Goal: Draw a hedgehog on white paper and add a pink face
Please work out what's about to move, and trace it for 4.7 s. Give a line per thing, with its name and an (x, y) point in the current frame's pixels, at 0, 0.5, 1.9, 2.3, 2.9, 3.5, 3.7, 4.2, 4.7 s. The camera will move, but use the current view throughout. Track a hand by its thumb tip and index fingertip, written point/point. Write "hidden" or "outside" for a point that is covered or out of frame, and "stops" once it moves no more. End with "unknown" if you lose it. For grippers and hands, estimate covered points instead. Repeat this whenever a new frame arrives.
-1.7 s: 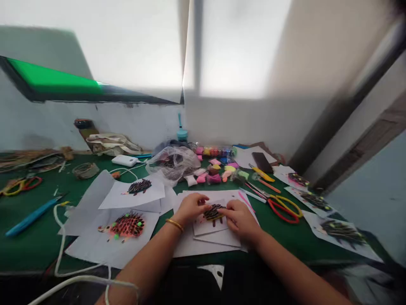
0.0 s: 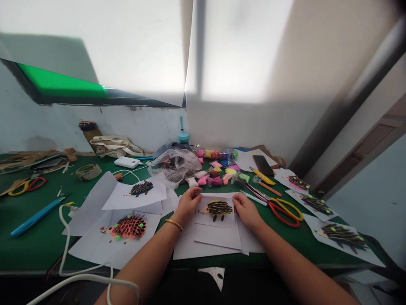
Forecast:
paper card with yellow and black hedgehog: (216, 209) (215, 211) hidden hidden (292, 194) stops
small white drawing paper: (218, 234) (218, 234) (218, 234) (218, 234) (221, 220) (220, 220) (219, 220) (221, 220) (223, 214)
left hand: (201, 196)/(201, 191) (201, 196)/(201, 191) (203, 197)/(203, 192) (204, 198)/(204, 194) (214, 216)/(215, 205) (207, 230)/(206, 210) (205, 223)/(207, 208) (205, 216)/(209, 200) (195, 219)/(196, 209)

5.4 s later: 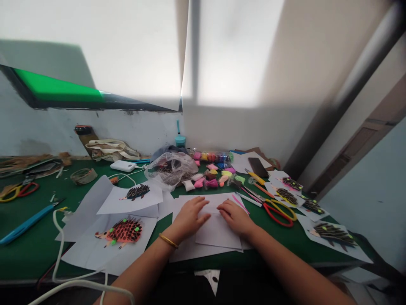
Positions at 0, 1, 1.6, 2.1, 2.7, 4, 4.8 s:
small white drawing paper: (217, 225) (220, 222) (218, 220) (215, 221) (215, 221) (210, 205) (213, 213)
right hand: (221, 212)/(216, 211) (228, 203)/(224, 203) (229, 202)/(224, 200) (222, 212)/(222, 205) (223, 209)/(221, 203) (225, 209)/(221, 203) (227, 207)/(222, 195)

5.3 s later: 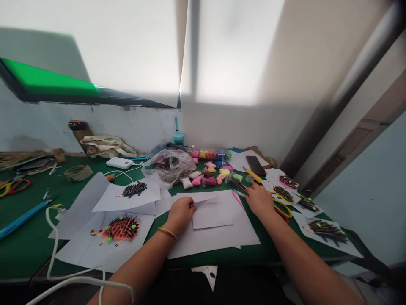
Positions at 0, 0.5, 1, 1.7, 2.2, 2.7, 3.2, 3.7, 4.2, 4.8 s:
white marker with blue end: (242, 195) (227, 192) (224, 200) (230, 197) (251, 191) (231, 200) (227, 209) (228, 204) (234, 202) (213, 211)
left hand: (194, 207)/(193, 207) (197, 203)/(196, 194) (210, 207)/(207, 207) (214, 204)/(210, 205) (204, 202)/(199, 209) (194, 199)/(195, 199) (197, 208)/(200, 205) stops
right hand: (246, 194)/(246, 194) (234, 194)/(233, 198) (222, 196)/(218, 199) (225, 189)/(224, 197) (245, 185)/(243, 194) (225, 198)/(222, 194) (225, 207)/(219, 200) (224, 206)/(221, 196) (228, 199)/(224, 195) (210, 210)/(209, 213)

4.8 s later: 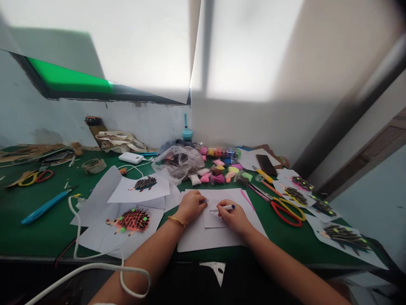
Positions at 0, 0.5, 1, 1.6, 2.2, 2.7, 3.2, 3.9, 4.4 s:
right hand: (219, 207)/(218, 210) (219, 207)/(217, 209) (218, 205)/(217, 208) (218, 206)/(216, 210) (217, 207)/(215, 211) (218, 208)/(216, 212) (223, 198)/(221, 203) (220, 204)/(218, 208) (220, 205)/(218, 209)

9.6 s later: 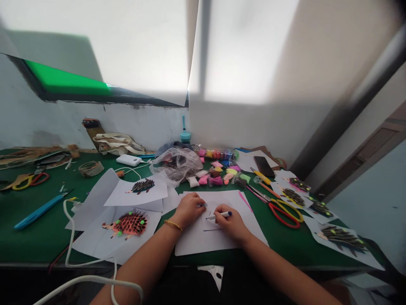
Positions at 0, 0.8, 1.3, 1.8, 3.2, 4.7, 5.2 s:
right hand: (216, 213)/(216, 217) (215, 214)/(214, 217) (215, 214)/(214, 219) (217, 213)/(216, 218) (218, 213)/(216, 218) (221, 212)/(220, 218) (224, 211)/(224, 216)

